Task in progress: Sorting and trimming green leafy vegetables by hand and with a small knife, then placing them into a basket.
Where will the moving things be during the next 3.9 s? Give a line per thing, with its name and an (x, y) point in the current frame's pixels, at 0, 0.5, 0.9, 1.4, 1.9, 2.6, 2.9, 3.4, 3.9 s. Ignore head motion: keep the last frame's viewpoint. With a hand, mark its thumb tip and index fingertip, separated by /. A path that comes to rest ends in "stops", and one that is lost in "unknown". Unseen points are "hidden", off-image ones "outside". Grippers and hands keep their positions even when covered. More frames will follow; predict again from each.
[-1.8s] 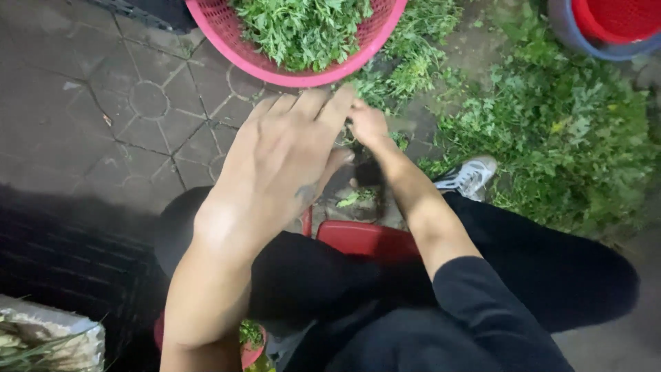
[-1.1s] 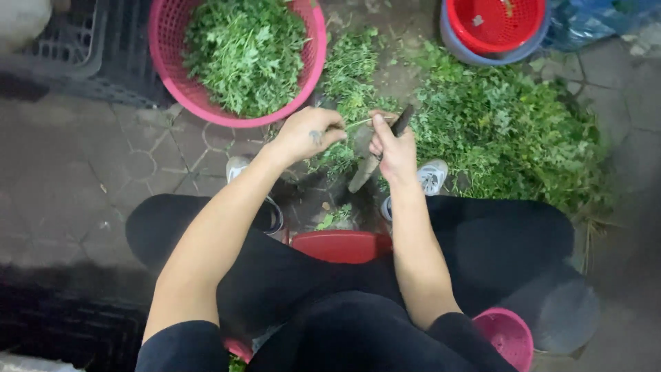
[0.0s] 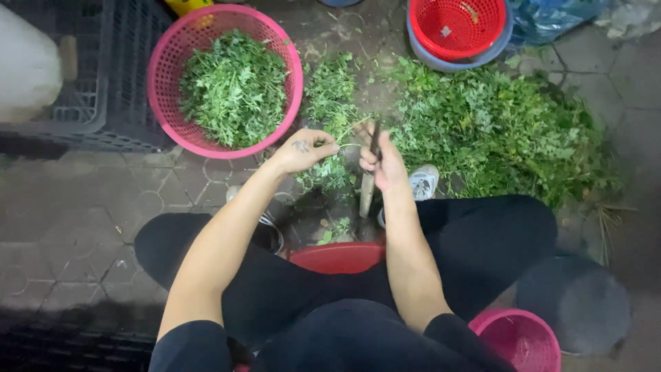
small knife: (371, 168) (354, 175) (313, 180) (325, 162) (352, 176) (365, 178) (394, 186) (352, 172) (362, 170)
leafy green sprig: (341, 148) (334, 174) hidden hidden hidden hidden hidden hidden hidden
leafy green sprig: hidden hidden hidden hidden (328, 145) (336, 156) hidden hidden hidden
leafy green sprig: hidden hidden hidden hidden hidden hidden hidden (334, 164) (319, 148)
left hand: (339, 149)/(337, 151) (326, 170)/(326, 171) (214, 111)/(194, 83) (184, 99)/(165, 79) (247, 115)/(234, 91) (316, 175)/(309, 159) (266, 154)/(260, 132) (257, 152)/(246, 128) (309, 144)/(304, 144)
right hand: (382, 127)/(365, 120) (375, 123)/(363, 125) (304, 177)/(310, 174) (300, 167)/(297, 167) (338, 144)/(340, 148) (357, 140)/(359, 149) (395, 149)/(402, 146) (345, 169)/(351, 170) (343, 148)/(344, 146)

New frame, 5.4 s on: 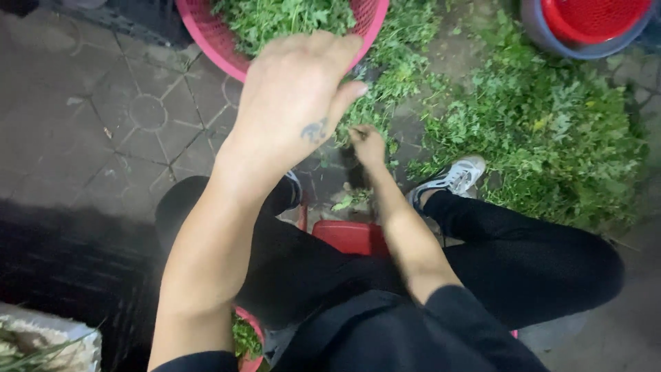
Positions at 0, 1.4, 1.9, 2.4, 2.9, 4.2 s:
small knife: (362, 139) (380, 164) (374, 139) (427, 168) (406, 170) (385, 112)
leafy green sprig: hidden hidden (356, 123) (414, 103) (412, 131) hidden
left hand: (359, 87)/(354, 47) (342, 48)/outside (360, 92)/(358, 68) (389, 102)/(380, 107) (406, 129)/(395, 134) (381, 109)/(377, 67)
right hand: (353, 130)/(351, 127) (380, 123)/(380, 132) (362, 130)/(365, 125) (475, 121)/(427, 118) (450, 113)/(434, 119) (366, 111)/(368, 110)

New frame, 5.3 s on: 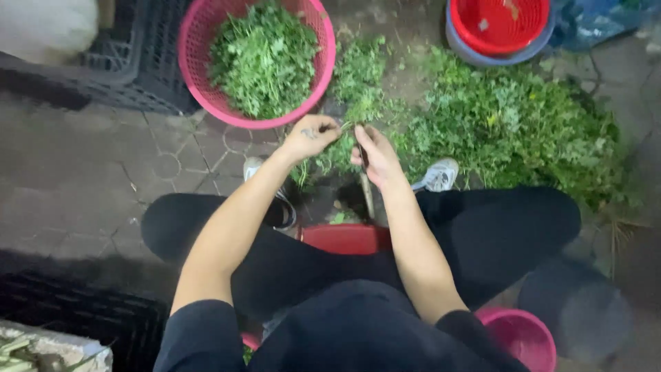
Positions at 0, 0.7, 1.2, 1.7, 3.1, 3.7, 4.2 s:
small knife: (365, 172) (378, 162) (383, 144) (313, 196) (368, 163) (358, 152) (368, 149)
leafy green sprig: (339, 143) (332, 119) (310, 111) hidden hidden hidden hidden
left hand: (339, 132)/(341, 133) (336, 106)/(335, 106) (315, 94)/(319, 103) (238, 43)/(249, 43) (356, 129)/(343, 139) (273, 56)/(262, 34) (299, 83)/(292, 65)
right hand: (356, 123)/(358, 130) (384, 125)/(379, 131) (374, 110)/(378, 107) (300, 196)/(299, 182) (387, 104)/(382, 109) (343, 144)/(338, 138) (346, 137)/(345, 138)

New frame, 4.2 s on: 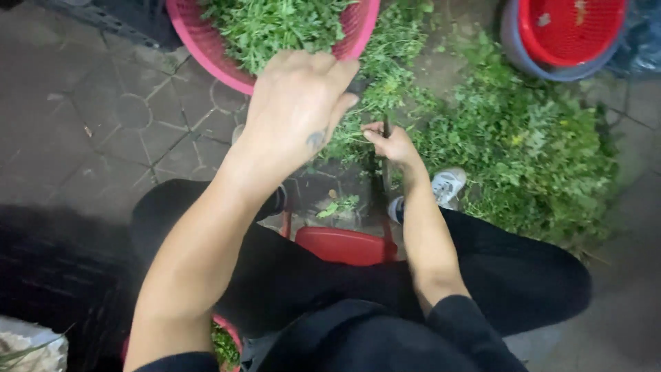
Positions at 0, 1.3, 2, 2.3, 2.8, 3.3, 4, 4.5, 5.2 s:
small knife: (386, 150) (394, 183) (392, 160) (401, 134) (414, 119) (449, 155) (421, 162) (400, 112) (429, 149)
leafy green sprig: (351, 136) (399, 145) hidden hidden hidden hidden hidden hidden hidden
leafy green sprig: hidden hidden hidden hidden (389, 82) (418, 112) hidden hidden hidden
leafy green sprig: hidden hidden hidden hidden hidden hidden hidden (383, 98) (392, 122)
left hand: (351, 97)/(348, 71) (388, 149)/(384, 156) (322, 83)/(299, 16) (292, 112)/(281, 58) (340, 117)/(356, 63) (389, 101)/(378, 106) (351, 88)/(344, 49) (325, 84)/(320, 43) (377, 123)/(391, 99)
right hand: (366, 131)/(362, 129) (429, 122)/(433, 122) (396, 137)/(391, 139) (409, 106)/(409, 102) (402, 93)/(401, 89) (470, 128)/(438, 132) (463, 144)/(434, 139) (392, 107)/(394, 107) (415, 131)/(416, 127)

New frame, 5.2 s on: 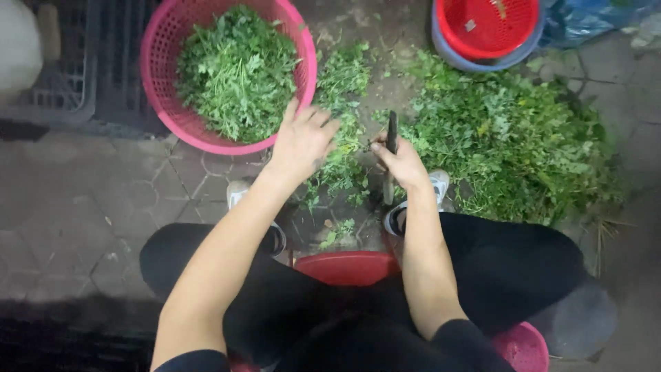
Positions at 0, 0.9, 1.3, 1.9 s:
small knife: (390, 157) (411, 172) (359, 173) (392, 166)
leafy green sprig: (351, 143) (311, 139) hidden hidden
left hand: (333, 146)/(337, 123) (299, 137)/(300, 135) (263, 108)/(246, 84) (333, 145)/(320, 147)
right hand: (373, 144)/(373, 141) (456, 146)/(427, 146) (353, 146)/(358, 152) (374, 143)/(382, 149)

